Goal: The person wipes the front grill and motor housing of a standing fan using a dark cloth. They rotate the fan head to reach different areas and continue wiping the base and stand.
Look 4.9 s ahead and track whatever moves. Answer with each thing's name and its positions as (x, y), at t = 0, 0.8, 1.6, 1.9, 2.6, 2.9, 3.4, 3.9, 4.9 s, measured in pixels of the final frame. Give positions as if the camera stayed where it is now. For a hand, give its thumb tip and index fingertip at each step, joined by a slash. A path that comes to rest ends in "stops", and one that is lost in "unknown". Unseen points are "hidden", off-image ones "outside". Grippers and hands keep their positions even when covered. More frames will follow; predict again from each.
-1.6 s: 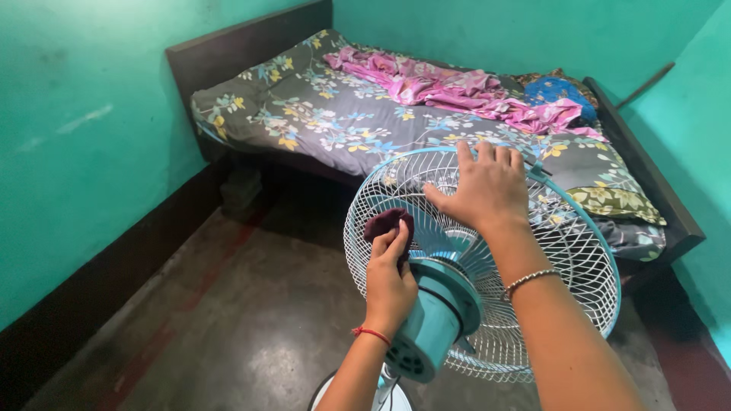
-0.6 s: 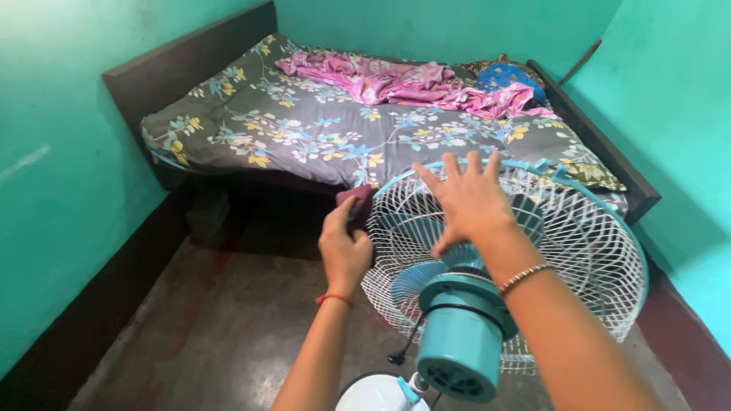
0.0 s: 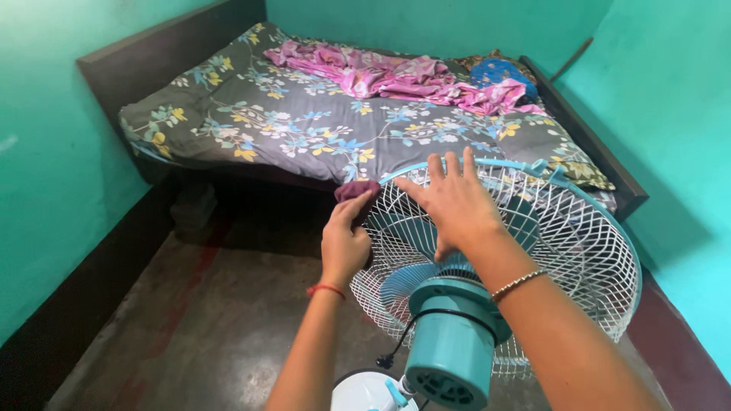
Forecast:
dark maroon cloth: (358, 194) (396, 269) (347, 243) (347, 237) (363, 261) (390, 282) (333, 274) (338, 268) (395, 295)
teal and white standing fan: (466, 282) (477, 297) (464, 281) (461, 279) (457, 278) (456, 282) (461, 274) (464, 274) (464, 281)
left hand: (355, 228)/(366, 191) (410, 299)/(404, 258) (341, 251)/(344, 216) (337, 242)/(343, 210) (386, 287)/(376, 252) (402, 301)/(396, 274) (330, 287)/(320, 262) (330, 274)/(331, 240) (405, 322)/(404, 288)
right hand: (443, 260)/(396, 173) (442, 265)/(394, 175) (425, 261)/(378, 181) (427, 259)/(374, 189) (423, 259)/(370, 192) (412, 242)/(366, 194) (394, 228)/(358, 204) (388, 234)/(360, 209) (380, 227)/(358, 209)

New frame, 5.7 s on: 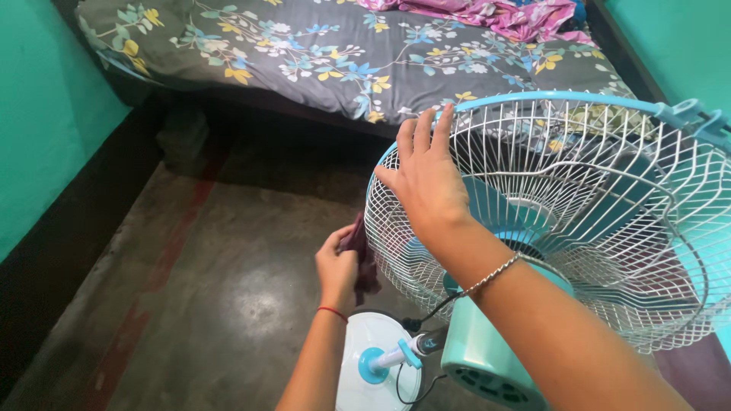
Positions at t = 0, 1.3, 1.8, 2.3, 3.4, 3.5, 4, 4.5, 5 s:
dark maroon cloth: (361, 256) (417, 288) (397, 284) (395, 280) (451, 246) (472, 235) (681, 275) outside outside
teal and white standing fan: (514, 251) (517, 248) (519, 251) (517, 255) (522, 281) (521, 288) (529, 286) (554, 301) (546, 280)
left hand: (352, 258)/(357, 229) (400, 295)/(406, 273) (393, 285)/(387, 241) (396, 279)/(383, 243) (451, 257)/(461, 246) (467, 244)/(477, 236) (640, 294)/(634, 257) (709, 188)/(728, 88) (713, 158)/(716, 89)
right hand: (406, 182)/(391, 161) (405, 190)/(377, 159) (402, 234)/(370, 204) (397, 241)/(372, 214) (450, 218)/(512, 164) (467, 238)/(518, 181) (651, 292)/(659, 266) outside (729, 230)/outside

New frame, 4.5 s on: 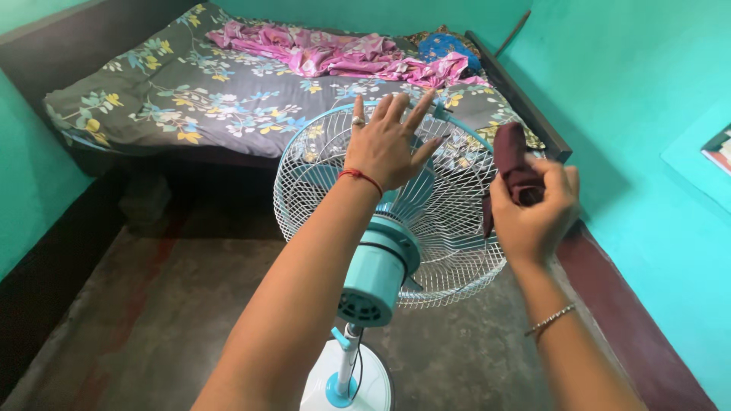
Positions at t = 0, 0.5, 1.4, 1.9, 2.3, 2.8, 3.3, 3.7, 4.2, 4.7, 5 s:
dark maroon cloth: (514, 168) (452, 138) (414, 219) (395, 230) (497, 168) (459, 163) (421, 212) (406, 233) (496, 170) (433, 220) (410, 229)
teal and white standing fan: (385, 228) (381, 217) (363, 207) (371, 214) stops
left hand: (439, 143)/(430, 90) (439, 127)/(435, 92) (421, 132)/(424, 100) (418, 139)/(426, 102) (417, 136)/(426, 101) (415, 136)/(424, 100) (415, 133)/(424, 99) (417, 137)/(434, 96) (418, 138)/(435, 102) stops
right hand: (499, 177)/(524, 162) (463, 165)/(455, 116) (408, 242)/(403, 207) (406, 246)/(394, 219) (489, 173)/(513, 152) (444, 176)/(463, 149) (410, 232)/(410, 208) (409, 254)/(404, 229) (499, 199)/(498, 164) (431, 242)/(431, 211) (409, 250)/(406, 221)

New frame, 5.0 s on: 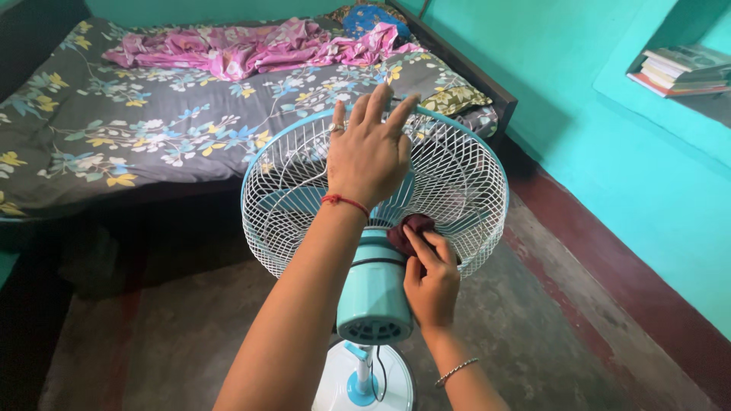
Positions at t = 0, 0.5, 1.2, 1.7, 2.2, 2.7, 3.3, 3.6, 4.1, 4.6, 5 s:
dark maroon cloth: (411, 233) (509, 217) (467, 207) (428, 233) (480, 238) (499, 220) (471, 219) (442, 234) (433, 259) (505, 215) (504, 242)
left hand: (401, 134)/(412, 93) (454, 148)/(422, 102) (466, 152)/(452, 113) (461, 150)/(448, 116) (461, 151)/(450, 113) (460, 147)/(449, 112) (459, 147)/(446, 110) (457, 147)/(445, 110) (463, 153)/(452, 114) (444, 211)/(459, 171) (443, 215)/(458, 177)
right hand: (415, 254)/(407, 226) (517, 237)/(518, 206) (468, 232)/(478, 195) (421, 256)/(425, 228) (493, 247)/(485, 225) (516, 234)/(507, 201) (469, 239)/(480, 204) (436, 254)/(448, 223) (455, 265)/(444, 244) (503, 220)/(516, 193) (489, 248)/(518, 224)

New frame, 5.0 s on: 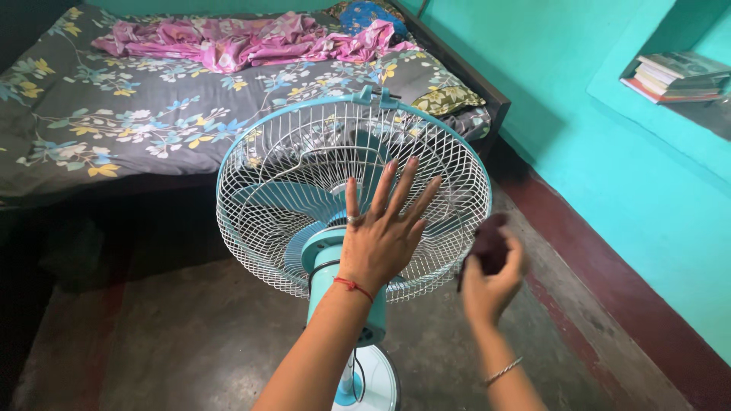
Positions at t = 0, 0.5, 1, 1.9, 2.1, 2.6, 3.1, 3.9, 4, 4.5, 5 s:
dark maroon cloth: (488, 245) (477, 227) (432, 243) (488, 253) (475, 263) (475, 263) (432, 273) (474, 295) (498, 278) (487, 282) (480, 255)
left hand: (424, 218)/(439, 179) (420, 218)/(435, 178) (420, 222)/(430, 177) (424, 249)/(469, 208) (423, 242)/(467, 204) (422, 239)/(472, 202) (422, 238)/(469, 199) (410, 236)/(458, 206) (409, 234)/(458, 206) (414, 237)/(465, 204) (420, 236)/(470, 201)
right hand: (473, 251)/(502, 228) (467, 242)/(494, 206) (405, 258)/(440, 232) (494, 244)/(502, 224) (482, 257)/(490, 237) (492, 244)/(487, 234) (423, 269)/(436, 254) (490, 295)/(513, 281) (505, 284)/(522, 267) (510, 286)/(507, 269) (472, 252)/(487, 249)

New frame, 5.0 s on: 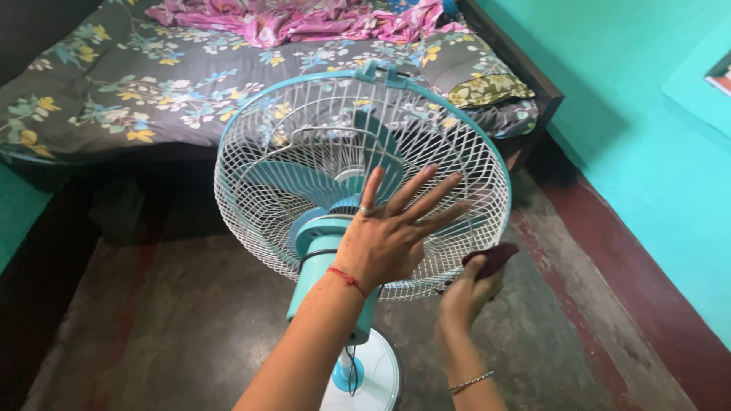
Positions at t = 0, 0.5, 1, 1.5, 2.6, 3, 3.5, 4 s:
dark maroon cloth: (489, 261) (429, 272) (428, 293) (474, 276) (407, 291) (428, 316) (436, 311) (428, 311)
left hand: (413, 234)/(470, 202) (399, 234)/(459, 205) (405, 254)/(456, 215) (415, 305)/(403, 273) (387, 326)/(381, 311) (379, 326)/(376, 325) (390, 326)/(383, 302) (392, 308)/(389, 298)
right hand: (478, 257)/(498, 256) (410, 268)/(424, 268) (441, 299)/(453, 278) (483, 270)/(489, 261) (410, 285)/(414, 284) (459, 317)/(457, 312) (457, 314)/(454, 305) (442, 303)/(442, 296)

